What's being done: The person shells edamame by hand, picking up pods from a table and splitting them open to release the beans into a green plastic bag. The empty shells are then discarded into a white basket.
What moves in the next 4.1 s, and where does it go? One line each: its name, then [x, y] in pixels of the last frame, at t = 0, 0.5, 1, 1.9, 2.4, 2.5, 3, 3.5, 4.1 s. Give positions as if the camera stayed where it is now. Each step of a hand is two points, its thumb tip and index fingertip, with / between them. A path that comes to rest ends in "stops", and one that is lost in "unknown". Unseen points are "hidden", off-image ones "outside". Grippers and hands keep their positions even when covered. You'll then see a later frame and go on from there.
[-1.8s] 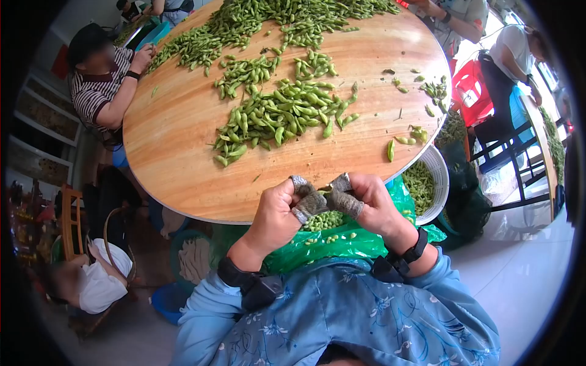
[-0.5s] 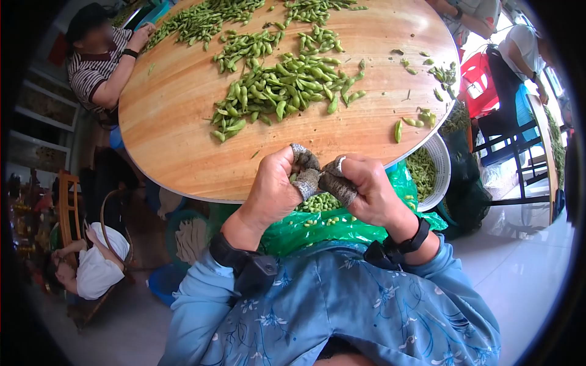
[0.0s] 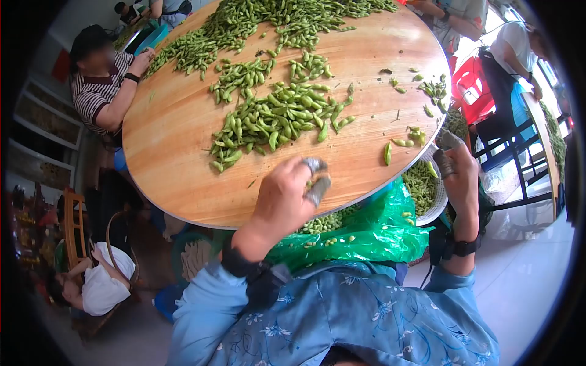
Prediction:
green edamame pod: [323, 133] [338, 154] [331, 181] [327, 184] [324, 187] [319, 192] [317, 197] [422, 138] hidden
green edamame pod: [346, 122] [346, 122] [346, 122] [346, 122] [346, 122] [346, 122] [346, 122] [346, 122] [345, 138]
left hand: [323, 182]/[320, 168] [324, 165]/[325, 156] [317, 198]/[317, 188] [305, 203]/[307, 197] [315, 199]/[315, 194] [310, 193]/[313, 194] [311, 208]/[312, 202] [319, 192]/[327, 177] [339, 147]/[340, 141]
right hand: [443, 157]/[444, 146] [358, 169]/[347, 169] [337, 191]/[329, 195] [333, 192]/[327, 194] [331, 196]/[327, 199] [330, 198]/[326, 199] [323, 208]/[325, 208] [431, 154]/[433, 141] [378, 172]/[374, 161]

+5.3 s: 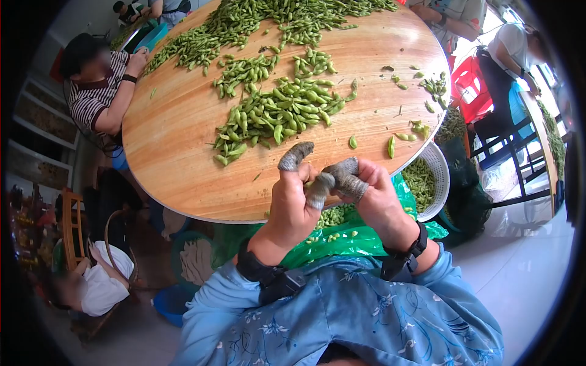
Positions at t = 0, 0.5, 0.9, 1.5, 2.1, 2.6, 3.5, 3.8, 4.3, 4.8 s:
green edamame pod: [327, 180] [327, 177] [326, 175] [305, 182] [306, 179] [381, 135] hidden hidden hidden hidden
green edamame shells: [403, 139] [403, 139] [403, 139] [403, 139] [403, 139] [403, 139] [411, 118] [424, 125] stops
green edamame pod: hidden hidden hidden hidden hidden hidden hidden [272, 140] [270, 170] [303, 172]
left hand: [318, 176]/[305, 151] [320, 186]/[324, 191] [312, 171]/[321, 188] [301, 184]/[307, 187] [301, 184]/[310, 181] [273, 199]/[281, 194] [278, 146]/[269, 144] [269, 138]/[270, 135] [261, 167]/[256, 162] [290, 185]/[287, 175]
right hand: [336, 180]/[332, 179] [341, 184]/[332, 180] [337, 179]/[330, 178] [321, 194]/[324, 192] [323, 190]/[322, 185] [389, 138]/[393, 121] [403, 114]/[396, 113] [383, 149]/[376, 144] [358, 170]/[352, 169] [318, 185]/[310, 184]

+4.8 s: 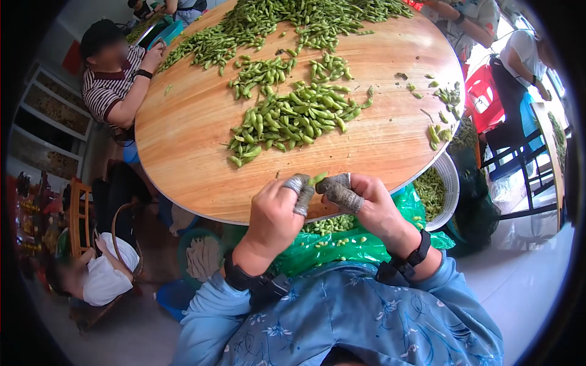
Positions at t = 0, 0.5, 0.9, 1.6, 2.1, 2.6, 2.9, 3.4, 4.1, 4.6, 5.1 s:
green edamame pod: [318, 178] [328, 185] [329, 183] [328, 188] [328, 187] [319, 200] [346, 178] hidden hidden hidden hidden
green edamame pod: hidden hidden hidden hidden hidden hidden hidden hidden [297, 139] [324, 175] [333, 187]
left hand: [304, 191]/[301, 180] [310, 207]/[314, 191] [312, 199]/[312, 188] [318, 199]/[317, 197] [315, 196]/[319, 193] [316, 194]/[317, 188] [325, 210]/[325, 197] [316, 145]/[310, 134] [299, 141]/[291, 133] [315, 179]/[314, 181] [328, 194]/[322, 194]
right hand: [332, 192]/[324, 190] [334, 192]/[327, 192] [332, 192]/[328, 195] [334, 193]/[326, 189] [332, 193]/[331, 190] [327, 212]/[330, 199] [356, 182]/[350, 176] [436, 163]/[435, 154] [356, 185]/[351, 178] [341, 184]/[331, 181] [344, 195]/[337, 191]

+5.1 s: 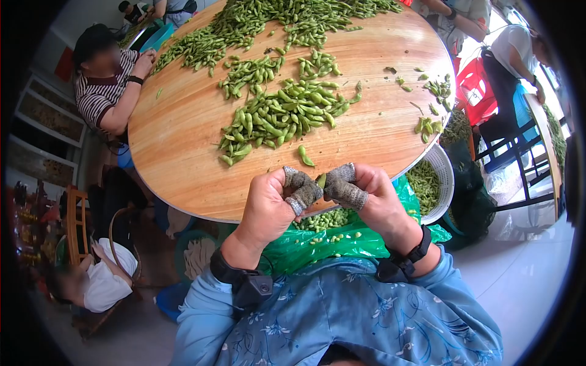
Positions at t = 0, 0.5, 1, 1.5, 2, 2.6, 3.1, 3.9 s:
green edamame pod: [321, 181] [320, 182] [320, 182] [323, 185] [321, 192] [316, 193] [321, 183] [322, 190]
left hand: [317, 188]/[311, 188] [310, 195]/[308, 184] [302, 201]/[307, 187] [311, 199]/[313, 190] [313, 196]/[314, 186] [313, 185]/[312, 180] [308, 187]/[309, 178] [312, 189]/[313, 182]
right hand: [333, 189]/[326, 185] [335, 189]/[325, 186] [334, 187]/[323, 186] [332, 188]/[328, 186] [331, 197]/[328, 195] [325, 204]/[326, 198] [329, 185]/[324, 177] [331, 188]/[327, 180]

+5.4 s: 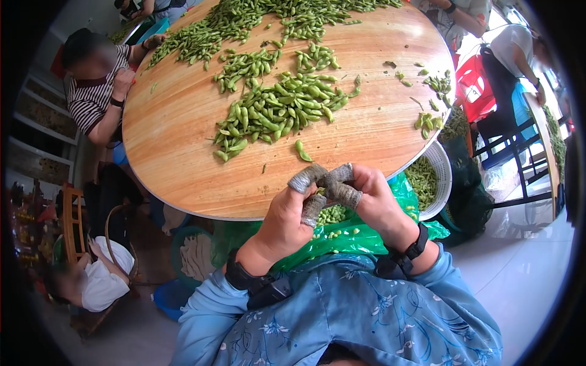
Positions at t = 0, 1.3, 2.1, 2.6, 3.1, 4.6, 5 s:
green edamame pod: [302, 152] [328, 170] [328, 171] [331, 172] [330, 174] [319, 181] [314, 183]
left hand: [316, 202]/[317, 172] [310, 183]/[311, 168] [310, 195]/[311, 181] [306, 201]/[313, 185] [303, 207]/[312, 193] [310, 199]/[309, 185] [299, 181]/[307, 180]
right hand: [331, 187]/[323, 183] [333, 180]/[324, 176] [342, 181]/[328, 182] [335, 186]/[328, 189] [331, 188]/[325, 190] [323, 193]/[321, 194] [319, 199]/[322, 197]

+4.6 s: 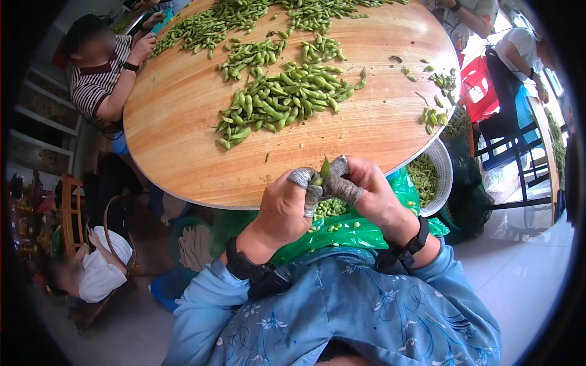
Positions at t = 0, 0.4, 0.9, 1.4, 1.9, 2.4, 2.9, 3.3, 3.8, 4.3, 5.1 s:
green edamame pod: hidden hidden hidden hidden hidden [287, 124] [308, 144] [327, 159] [327, 165] [327, 167] [323, 163]
left hand: [314, 189]/[313, 174] [304, 169]/[312, 169] [321, 189]/[321, 186] [292, 142]/[289, 135] [273, 151]/[273, 142] [276, 121]/[274, 120] [296, 151]/[303, 153] [319, 178]/[322, 175] [300, 191]/[305, 178] [313, 187]/[312, 181] [304, 164]/[316, 178]
right hand: [328, 182]/[325, 184] [324, 188]/[327, 186] [329, 196]/[329, 197] [463, 156]/[463, 144] [395, 161]/[393, 150] [374, 163]/[372, 157] [336, 165]/[324, 150] [335, 163]/[320, 158] [342, 174]/[331, 179] [339, 175]/[331, 175] [338, 174]/[331, 169]

